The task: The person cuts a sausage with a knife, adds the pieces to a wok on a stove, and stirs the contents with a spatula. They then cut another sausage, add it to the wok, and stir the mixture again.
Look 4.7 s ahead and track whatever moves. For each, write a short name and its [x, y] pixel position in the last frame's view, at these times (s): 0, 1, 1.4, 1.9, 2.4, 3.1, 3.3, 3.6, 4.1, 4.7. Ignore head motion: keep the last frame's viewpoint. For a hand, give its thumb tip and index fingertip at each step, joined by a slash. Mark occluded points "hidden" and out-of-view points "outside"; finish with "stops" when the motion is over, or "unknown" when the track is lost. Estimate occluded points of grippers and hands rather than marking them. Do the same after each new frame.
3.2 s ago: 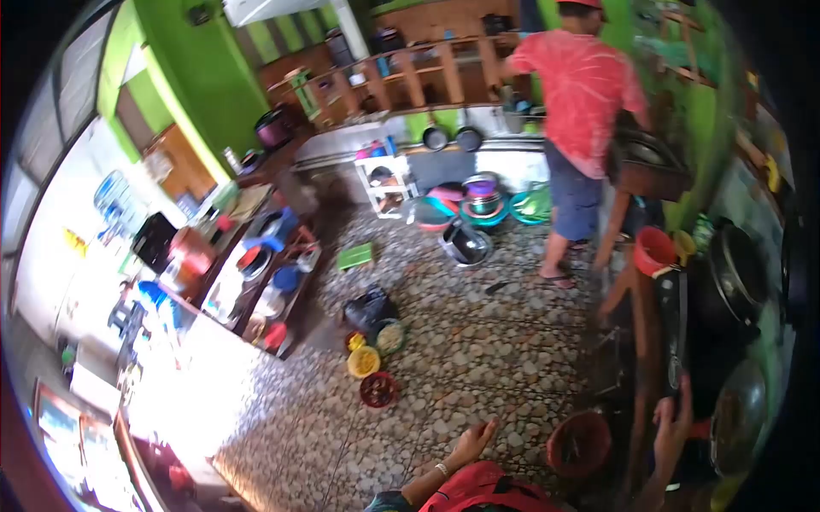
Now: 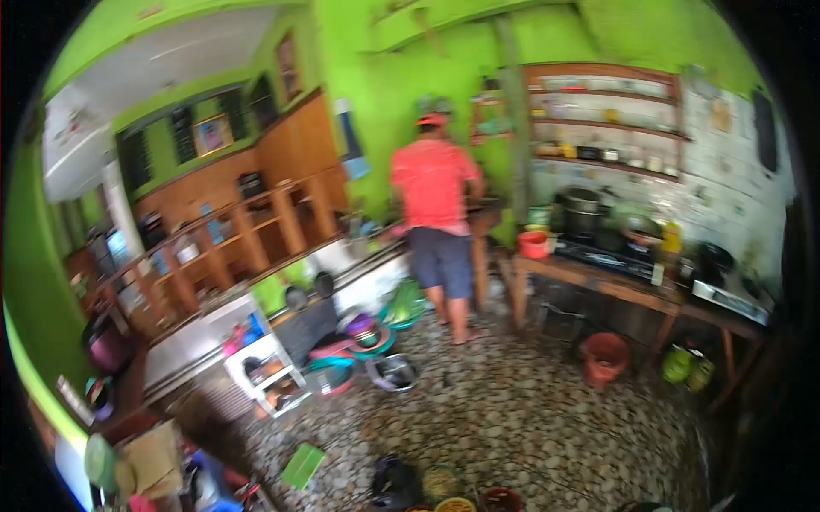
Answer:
small kitchen knife: hidden [711, 335] [698, 291] [689, 246] [675, 240] [648, 226] [645, 228] [643, 231] [644, 228] [652, 231]
red sausage: hidden [704, 353] [692, 301] [680, 263] [666, 252] [642, 244] [640, 243] [636, 248] [636, 249] [642, 235]

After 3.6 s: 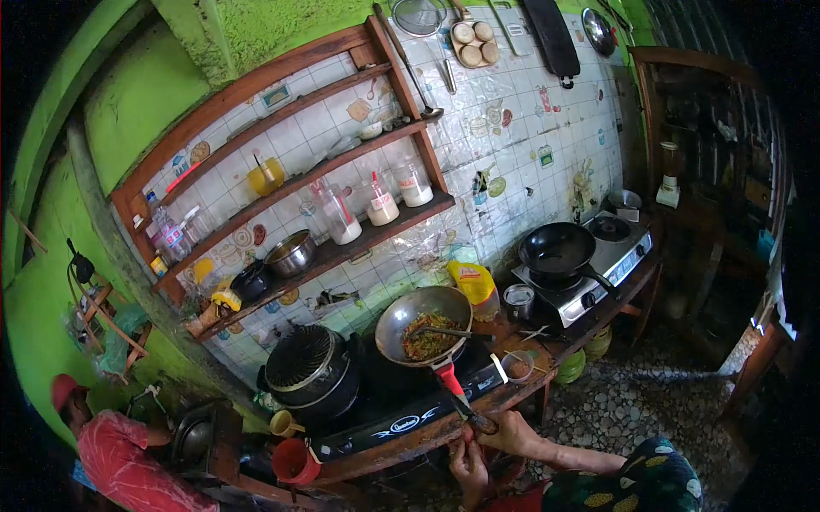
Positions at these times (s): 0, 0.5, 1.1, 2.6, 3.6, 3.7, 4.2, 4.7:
small kitchen knife: [466, 412] [467, 408] [482, 386] [501, 410] [428, 315] [422, 311] [411, 306] [402, 309]
red sausage: [468, 438] [471, 440] [473, 429] [409, 471] [426, 324] [423, 322] [409, 318] [410, 358]
left hand: [473, 442]/[463, 433] [468, 442]/[470, 436] [478, 428]/[471, 424] [398, 460]/[389, 447] [425, 330]/[423, 324] [424, 327]/[422, 323] [411, 315]/[410, 317] [404, 318]/[407, 320]
right hand: [482, 437]/[481, 420] [477, 433]/[483, 424] [483, 420]/[490, 414] [495, 436]/[498, 424] [446, 325]/[438, 311] [443, 322]/[434, 308] [424, 311]/[419, 304] [416, 315]/[413, 307]

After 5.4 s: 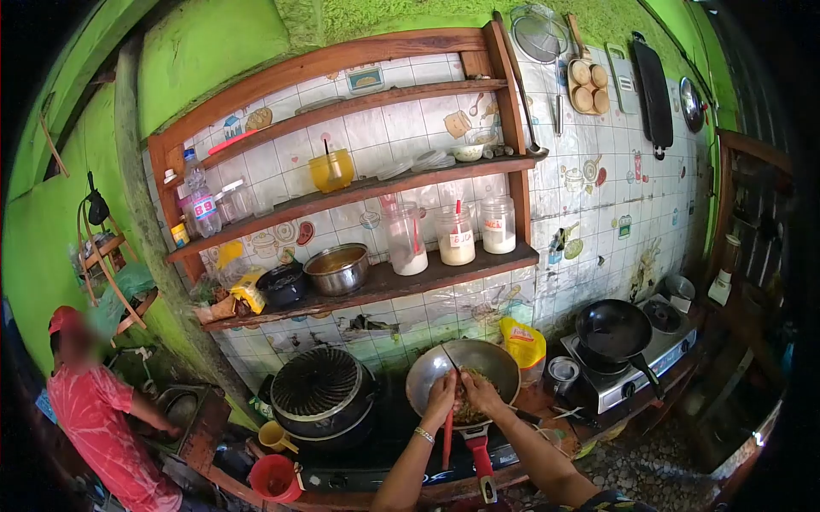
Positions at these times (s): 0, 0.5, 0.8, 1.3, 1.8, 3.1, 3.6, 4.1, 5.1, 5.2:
red sausage: [450, 420] [447, 419] [454, 411] [456, 410] [446, 409] [464, 374] stops
left hand: [453, 375]/[456, 382] [453, 371]/[460, 385] [460, 369]/[467, 386] [466, 370]/[473, 387] [464, 375]/[465, 383] [463, 375]/[458, 373] stops
right hand: [466, 374]/[462, 375] [468, 371]/[466, 366] [472, 367]/[470, 365] [476, 371]/[475, 363] [471, 375]/[470, 360] [470, 365]/[470, 363] [477, 361]/[470, 368] stops

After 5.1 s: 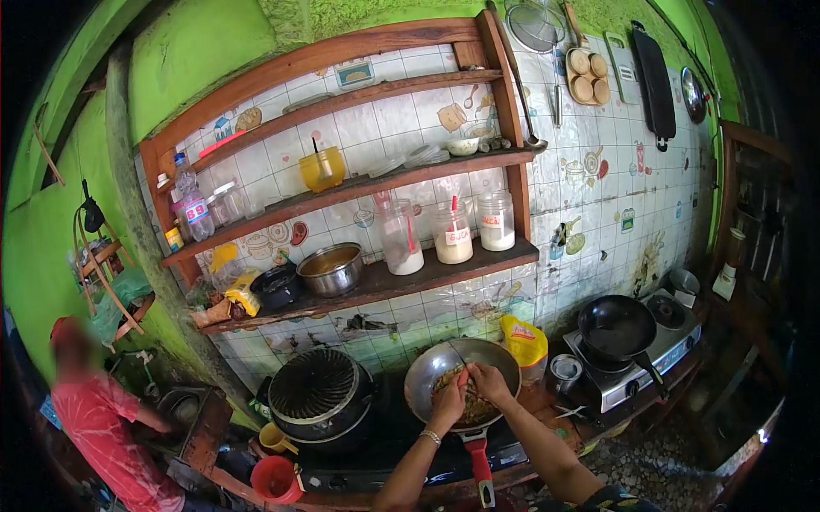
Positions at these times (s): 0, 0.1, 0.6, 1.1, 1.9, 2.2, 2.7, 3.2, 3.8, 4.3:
red sausage: [464, 378] [463, 378] [457, 376] [450, 385] [448, 402] [445, 401] [458, 374] [460, 379] [453, 381] [453, 379]
left hand: [465, 385]/[460, 373] [464, 387]/[460, 374] [458, 381]/[457, 373] [454, 376]/[458, 383] [454, 373]/[461, 389] [452, 372]/[458, 389] [462, 374]/[460, 386] [460, 382]/[457, 372] stops
right hand: [472, 364]/[471, 371] [472, 365]/[471, 374] [471, 366]/[467, 370] [471, 368]/[466, 376] [469, 366]/[461, 370] [468, 364]/[464, 368] [466, 376]/[465, 368] [470, 370]/[469, 368] [459, 375]/[460, 370] [463, 373]/[461, 368]

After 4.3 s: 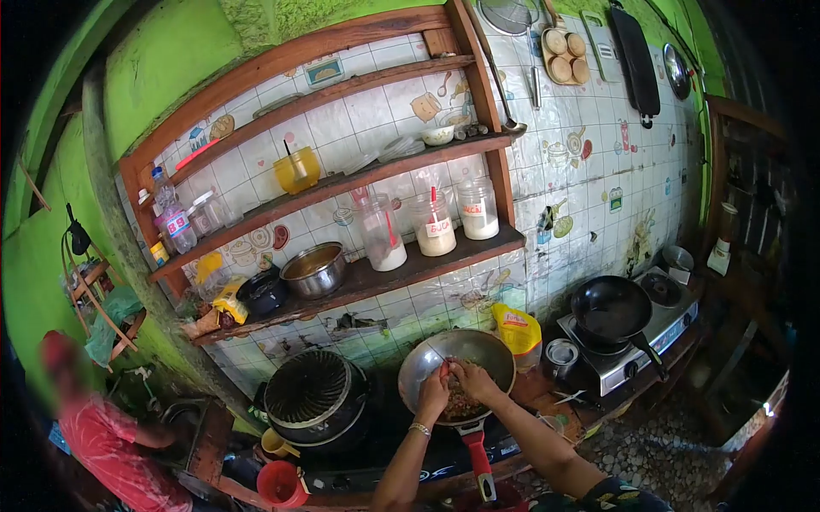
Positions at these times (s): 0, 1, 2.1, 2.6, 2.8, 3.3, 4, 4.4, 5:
red sausage: [445, 372] [454, 369] [454, 367] [460, 368] [443, 370] [441, 390] [445, 396] [450, 374] [455, 374]

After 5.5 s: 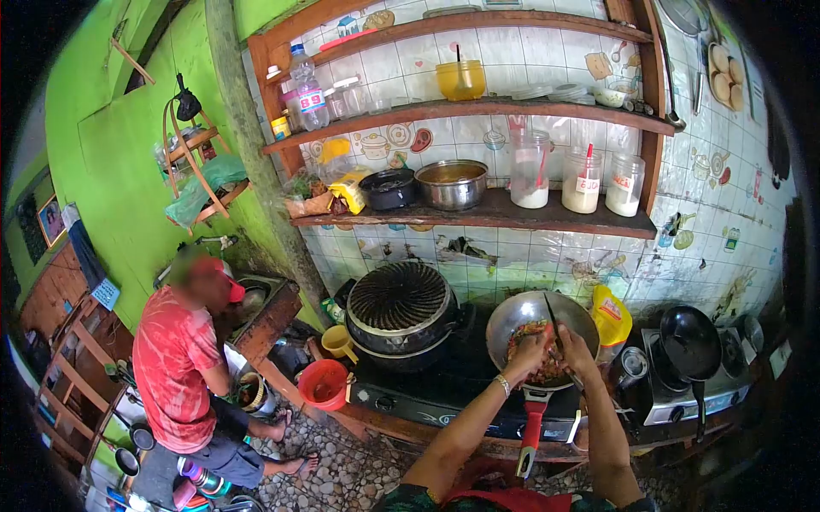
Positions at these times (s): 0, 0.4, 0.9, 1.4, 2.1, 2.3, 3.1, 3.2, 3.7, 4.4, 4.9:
red sausage: [548, 334] [546, 336] [538, 342] [536, 345] [542, 338] [553, 337] [545, 331] [545, 332] [547, 331] [540, 329] [508, 346]
metal spatula with dark handle: [573, 378] [573, 378] [573, 378] [573, 378] [573, 378] [573, 378] [573, 378] [573, 378] [573, 378] [573, 378] [551, 344]
left hand: [547, 327]/[546, 349] [548, 327]/[547, 348] [541, 327]/[543, 347] [545, 326]/[540, 348] [548, 337]/[542, 338] [555, 343]/[549, 339] [548, 335]/[547, 327] [549, 336]/[548, 326] [549, 330]/[546, 328] [541, 331]/[540, 341] [511, 346]/[514, 356]
right hand: [564, 325]/[557, 332] [559, 332]/[555, 330] [561, 332]/[550, 338] [551, 330]/[548, 328] [555, 332]/[553, 327] [559, 331]/[557, 327] [560, 330]/[555, 328] [561, 330]/[557, 329] [567, 328]/[556, 332] [561, 349]/[560, 329] [550, 368]/[559, 344]

